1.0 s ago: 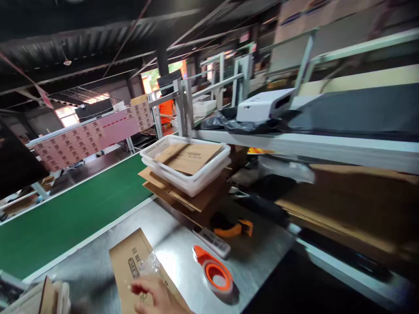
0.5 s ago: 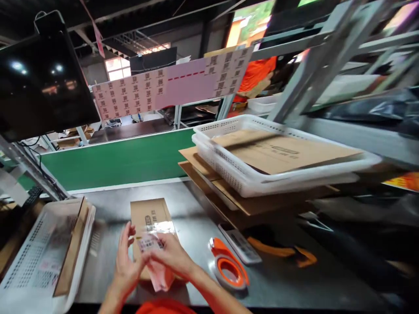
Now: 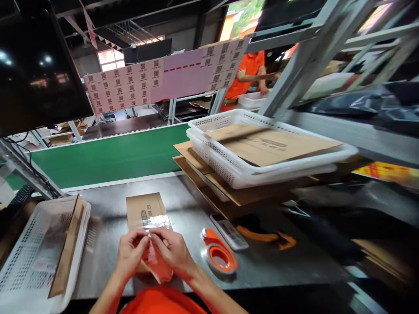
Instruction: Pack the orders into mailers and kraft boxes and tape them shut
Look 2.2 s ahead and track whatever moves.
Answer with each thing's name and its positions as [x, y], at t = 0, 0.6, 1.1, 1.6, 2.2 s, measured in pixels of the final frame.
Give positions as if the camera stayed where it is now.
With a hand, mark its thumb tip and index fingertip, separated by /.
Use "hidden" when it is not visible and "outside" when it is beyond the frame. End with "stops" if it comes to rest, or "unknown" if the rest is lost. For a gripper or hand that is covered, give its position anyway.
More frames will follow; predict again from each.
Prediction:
right hand: [153, 234]/[146, 235] [158, 242]/[144, 236] unknown

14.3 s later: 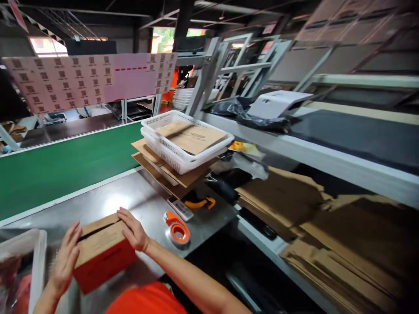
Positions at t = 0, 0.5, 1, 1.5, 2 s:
small kraft box: [103, 251] [119, 254] [118, 257] [109, 263] [112, 266]
orange tape dispenser: [177, 229] [172, 230] [124, 241] [118, 252] [127, 246]
left hand: [78, 245]/[84, 229] [95, 260]/[101, 252] [100, 263]/[103, 255] [93, 250]/[105, 254] [74, 255]/[77, 265]
right hand: [121, 231]/[114, 216] [173, 227]/[172, 227] [137, 243]/[127, 233] [134, 248]/[117, 246] [138, 254]/[123, 244]

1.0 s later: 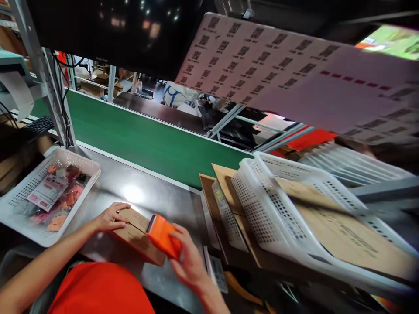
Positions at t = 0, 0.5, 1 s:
orange tape dispenser: [165, 237] [150, 237] [158, 240]
left hand: [125, 225]/[129, 222] [132, 214]/[135, 225] [115, 202]/[113, 210]
right hand: [170, 249]/[168, 233] [161, 247]/[150, 230] [161, 255]/[152, 233]

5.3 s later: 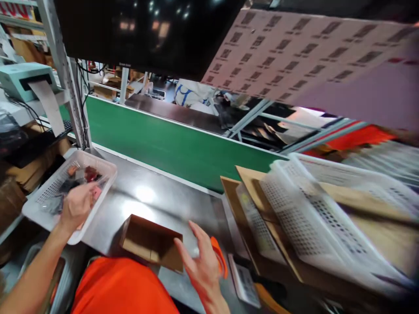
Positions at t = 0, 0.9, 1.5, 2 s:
left hand: [91, 193]/[99, 187] [119, 217]/[119, 203] [82, 214]/[69, 192] [82, 205]/[76, 186]
right hand: [178, 240]/[189, 224] [162, 231]/[161, 217] [89, 186]/[90, 169] [83, 192]/[83, 183]

